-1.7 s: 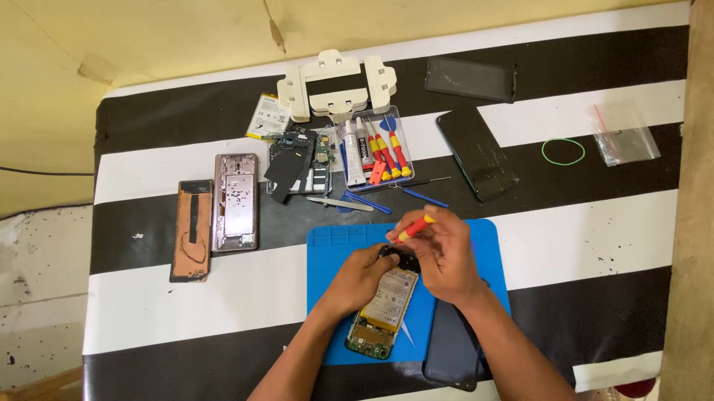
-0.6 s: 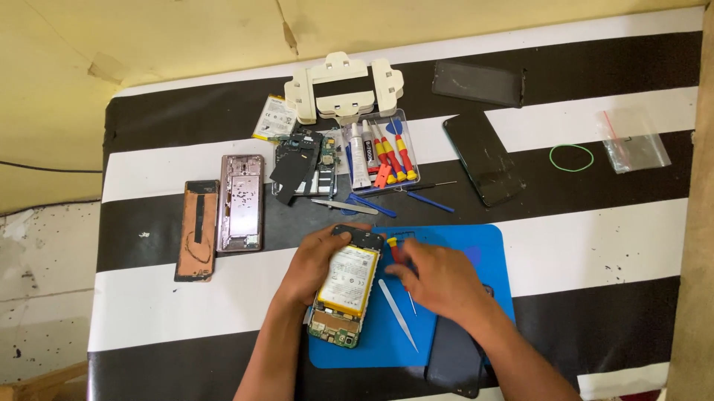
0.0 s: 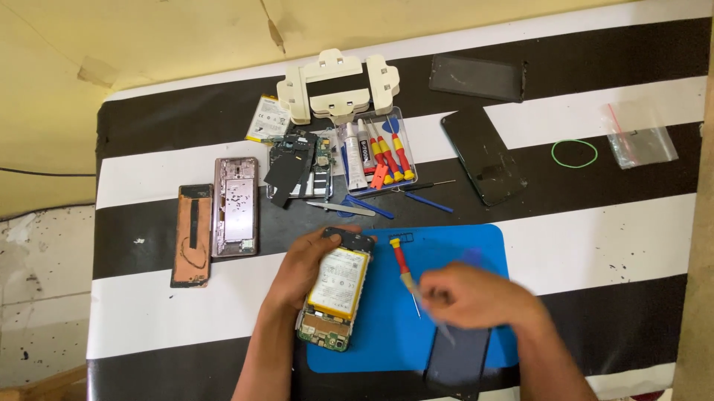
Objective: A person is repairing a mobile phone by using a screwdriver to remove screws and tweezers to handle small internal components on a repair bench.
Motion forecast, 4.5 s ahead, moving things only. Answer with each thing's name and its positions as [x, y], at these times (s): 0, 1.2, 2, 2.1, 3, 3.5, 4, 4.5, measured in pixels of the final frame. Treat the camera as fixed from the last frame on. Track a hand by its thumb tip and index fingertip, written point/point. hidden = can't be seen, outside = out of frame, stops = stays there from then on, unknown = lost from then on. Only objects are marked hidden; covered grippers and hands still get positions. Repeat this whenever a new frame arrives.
opened phone with exposed battery: [336, 288] [383, 322] stops
silver tweezers: [433, 314] [410, 247] [415, 245] [418, 244] [413, 248] [452, 223] [443, 232] [450, 233]
left hand: [338, 237]/[359, 232] [399, 278]/[416, 276] [404, 277]/[408, 293] [401, 276]/[407, 291] [403, 275]/[412, 284] [401, 281]/[419, 280] stops
right hand: [424, 310]/[428, 314] [425, 230]/[420, 226] [425, 232]/[420, 230] [423, 233]/[421, 228] [422, 232]/[421, 228] [455, 212]/[456, 204] [446, 220]/[452, 209] [446, 215]/[459, 210]

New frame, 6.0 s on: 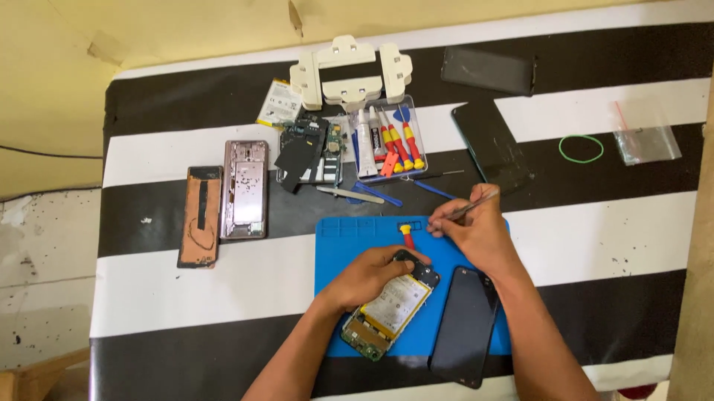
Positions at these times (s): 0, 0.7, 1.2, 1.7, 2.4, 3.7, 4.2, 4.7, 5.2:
opened phone with exposed battery: [390, 305] [391, 302] [393, 301] [391, 293] [358, 267] [375, 273] stops
red and yellow screwdriver: [409, 243] [409, 243] [409, 243] [409, 243] [407, 236] [439, 217] [429, 223] [427, 229] [404, 233]
silver tweezers: [464, 208] [473, 208] [485, 195] [477, 197] hidden hidden hidden hidden hidden
left hand: [409, 264]/[427, 261] [408, 263]/[428, 261] [405, 261]/[426, 256] [394, 248]/[414, 238] [355, 218]/[376, 211] [389, 243]/[397, 227] [388, 238]/[397, 224] stops
right hand: [436, 219]/[466, 200] [445, 219]/[468, 200] [458, 204]/[474, 190] [467, 205]/[460, 204] [390, 263]/[405, 262] [435, 235]/[479, 196] [421, 235]/[459, 205] [416, 242]/[460, 217] [409, 245]/[417, 238]

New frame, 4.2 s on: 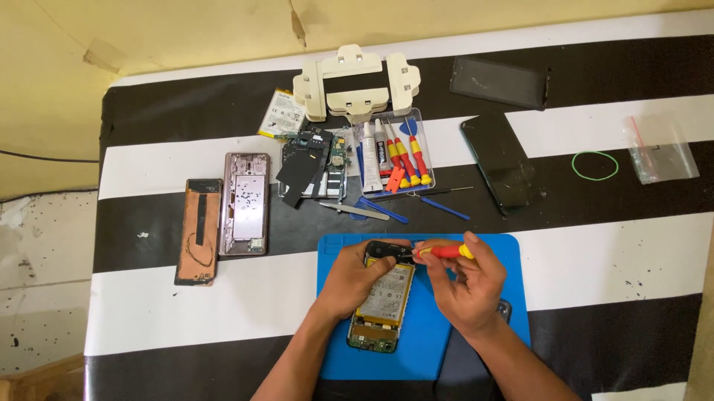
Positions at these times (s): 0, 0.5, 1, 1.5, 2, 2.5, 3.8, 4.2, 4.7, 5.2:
red and yellow screwdriver: [441, 253] [437, 262] [413, 266] [418, 276] [425, 261] [435, 263] stops
right hand: [430, 257]/[470, 230] [424, 264]/[472, 244] [417, 268]/[427, 265] [405, 280]/[427, 272] [424, 266]/[436, 258] [430, 259]/[441, 242] [428, 256]/[432, 235] [413, 270]/[431, 246] [421, 261]/[433, 237] [428, 260]/[439, 236]

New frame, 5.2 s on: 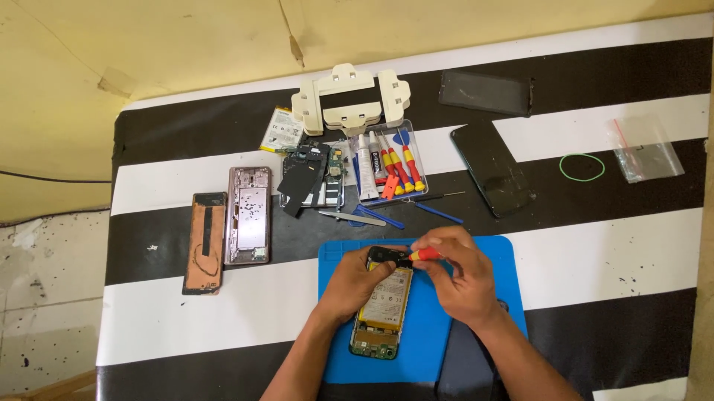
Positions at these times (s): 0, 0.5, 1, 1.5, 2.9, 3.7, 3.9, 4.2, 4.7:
red and yellow screwdriver: [423, 255] [435, 243] [461, 231] [470, 226] [472, 217] [483, 218] [485, 217] [481, 218] [478, 217]
right hand: [423, 261]/[431, 236] [431, 253]/[460, 211] [450, 241]/[484, 194] [449, 240]/[512, 184] [445, 249]/[445, 234] [449, 245]/[466, 238] [446, 249]/[463, 235] [446, 246]/[449, 220] [447, 242]/[448, 226]

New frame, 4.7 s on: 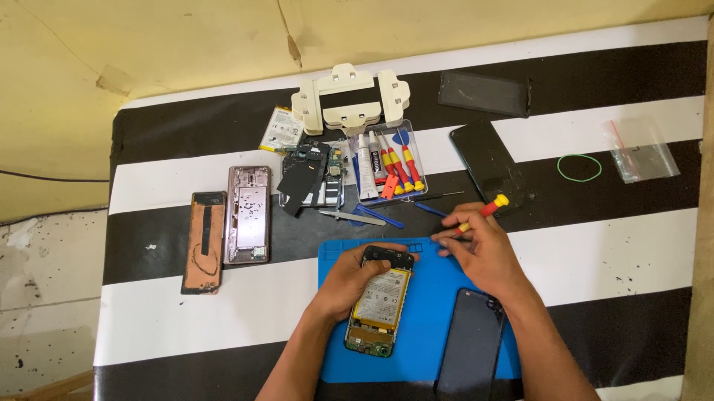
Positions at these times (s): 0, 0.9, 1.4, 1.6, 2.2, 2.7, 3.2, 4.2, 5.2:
red and yellow screwdriver: [477, 216] [446, 244] [424, 281] [427, 265] [425, 265] [425, 269] [427, 264] [430, 257] [427, 252]
right hand: [446, 241]/[447, 225] [430, 253]/[472, 216] [419, 295]/[423, 293] [416, 282]/[436, 263] [421, 273]/[434, 264] [424, 271]/[427, 269] [431, 266]/[434, 260] [422, 264]/[435, 243] [415, 266]/[434, 231]

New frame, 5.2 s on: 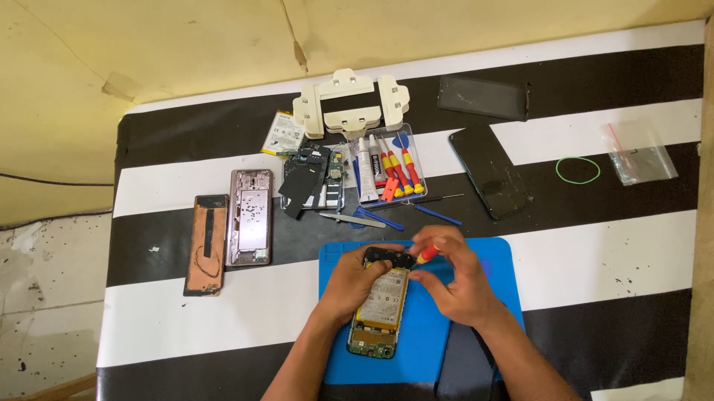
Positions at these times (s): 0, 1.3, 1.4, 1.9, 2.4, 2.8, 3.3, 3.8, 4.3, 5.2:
red and yellow screwdriver: [427, 254] [469, 222] [469, 221] [471, 221] [473, 221] [477, 219] [477, 231] [472, 263] [453, 256] [448, 252]
right hand: [415, 268]/[434, 232] [440, 246]/[503, 186] [440, 248]/[502, 188] [441, 248]/[500, 189] [440, 248]/[506, 186] [446, 243]/[515, 185] [465, 236]/[480, 195] [461, 264]/[460, 260] [437, 256]/[440, 252] [446, 266]/[440, 221]

